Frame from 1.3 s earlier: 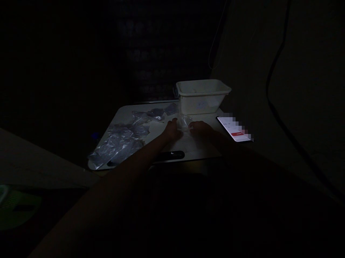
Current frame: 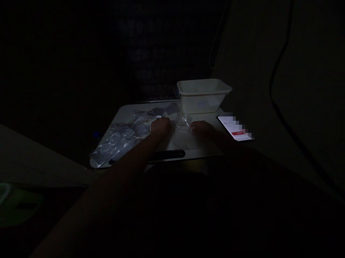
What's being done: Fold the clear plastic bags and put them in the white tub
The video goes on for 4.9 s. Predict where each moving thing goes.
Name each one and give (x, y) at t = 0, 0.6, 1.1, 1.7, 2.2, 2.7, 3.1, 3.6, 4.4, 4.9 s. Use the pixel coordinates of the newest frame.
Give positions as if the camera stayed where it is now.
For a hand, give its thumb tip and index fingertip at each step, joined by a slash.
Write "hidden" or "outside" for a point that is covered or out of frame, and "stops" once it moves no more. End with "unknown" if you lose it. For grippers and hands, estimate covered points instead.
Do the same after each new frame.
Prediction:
left hand: (168, 125)/(166, 125) (169, 130)/(168, 128) (168, 129)/(165, 128) (166, 124)/(163, 125) (163, 121)/(162, 113) unknown
right hand: (194, 130)/(190, 129) (194, 130)/(190, 128) (194, 130)/(191, 128) (194, 130)/(190, 128) (193, 128)/(191, 125) (190, 131)/(190, 129) (199, 123)/(197, 124) (196, 124)/(197, 121) (208, 117)/(205, 115) (186, 135)/(184, 129)

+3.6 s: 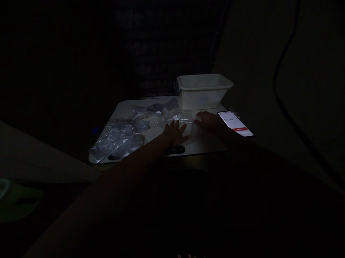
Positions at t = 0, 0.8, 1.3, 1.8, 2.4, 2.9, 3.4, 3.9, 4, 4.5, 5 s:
right hand: (196, 120)/(197, 117) (209, 113)/(205, 111) (186, 131)/(183, 125) (189, 126)/(189, 117) (186, 131)/(185, 122) (187, 130)/(185, 123) (187, 129)/(185, 122) (185, 130)/(183, 122) stops

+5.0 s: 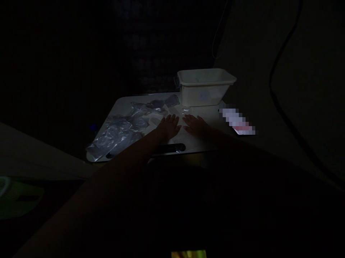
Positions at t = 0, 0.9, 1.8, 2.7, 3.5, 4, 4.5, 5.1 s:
left hand: (180, 127)/(178, 118) (181, 126)/(178, 118) (184, 127)/(181, 120) (175, 122)/(173, 115) (183, 130)/(182, 127) (207, 153)/(206, 140) (207, 157)/(208, 144) (191, 132)/(191, 125)

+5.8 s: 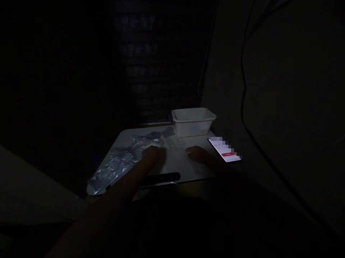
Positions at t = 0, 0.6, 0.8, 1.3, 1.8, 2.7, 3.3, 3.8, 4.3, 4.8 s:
clear plastic bag: (177, 154) (174, 154) (174, 154) (175, 154) (174, 156) (170, 157) (169, 156) (169, 156) (172, 156) (177, 159)
left hand: (157, 155)/(155, 155) (157, 150)/(156, 149) (160, 145)/(156, 142) (162, 139)/(163, 136) (163, 154)/(162, 155) (168, 165)/(164, 154) (169, 164)/(163, 153) (169, 164)/(163, 153) (171, 163)/(168, 153) (177, 183)/(185, 173)
right hand: (189, 155)/(185, 152) (186, 157)/(182, 156) (185, 156)/(184, 159) (185, 155)/(184, 158) (181, 154)/(178, 151) (169, 160)/(169, 151) unknown

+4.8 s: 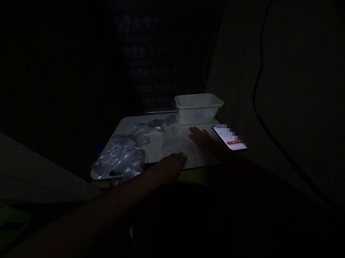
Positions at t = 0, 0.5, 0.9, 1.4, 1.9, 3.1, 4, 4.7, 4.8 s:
clear plastic bag: (180, 146) (181, 137) (178, 132) (178, 137) (180, 138) (182, 141) (184, 141) (181, 140) (181, 140)
left hand: (180, 169)/(188, 160) (174, 135)/(174, 137) (168, 121)/(170, 126) (168, 144)/(167, 145) (167, 146)/(167, 147) unknown
right hand: (191, 138)/(187, 134) (194, 138)/(189, 137) (191, 136)/(191, 138) (191, 136)/(191, 138) (194, 142)/(190, 133) (195, 146)/(195, 145) (200, 141)/(196, 142) (184, 146)/(186, 137) (187, 142)/(188, 136)

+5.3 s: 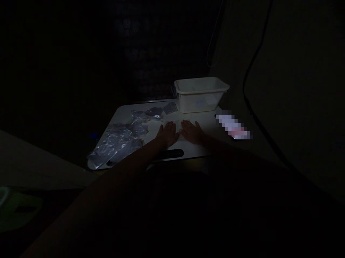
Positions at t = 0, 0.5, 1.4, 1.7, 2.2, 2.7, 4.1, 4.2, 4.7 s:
left hand: (180, 133)/(175, 125) (177, 130)/(169, 123) (180, 131)/(171, 123) (178, 129)/(169, 122) (177, 131)/(172, 123) (182, 143)/(180, 142) (165, 115)/(174, 119) (169, 121)/(175, 123) (170, 126)/(174, 125)
right hand: (181, 131)/(181, 124) (185, 128)/(187, 122) (182, 130)/(185, 122) (185, 127)/(187, 120) (184, 129)/(184, 122) (191, 123)/(191, 117) (195, 113)/(182, 122) (192, 116)/(182, 121) (189, 127)/(185, 129)

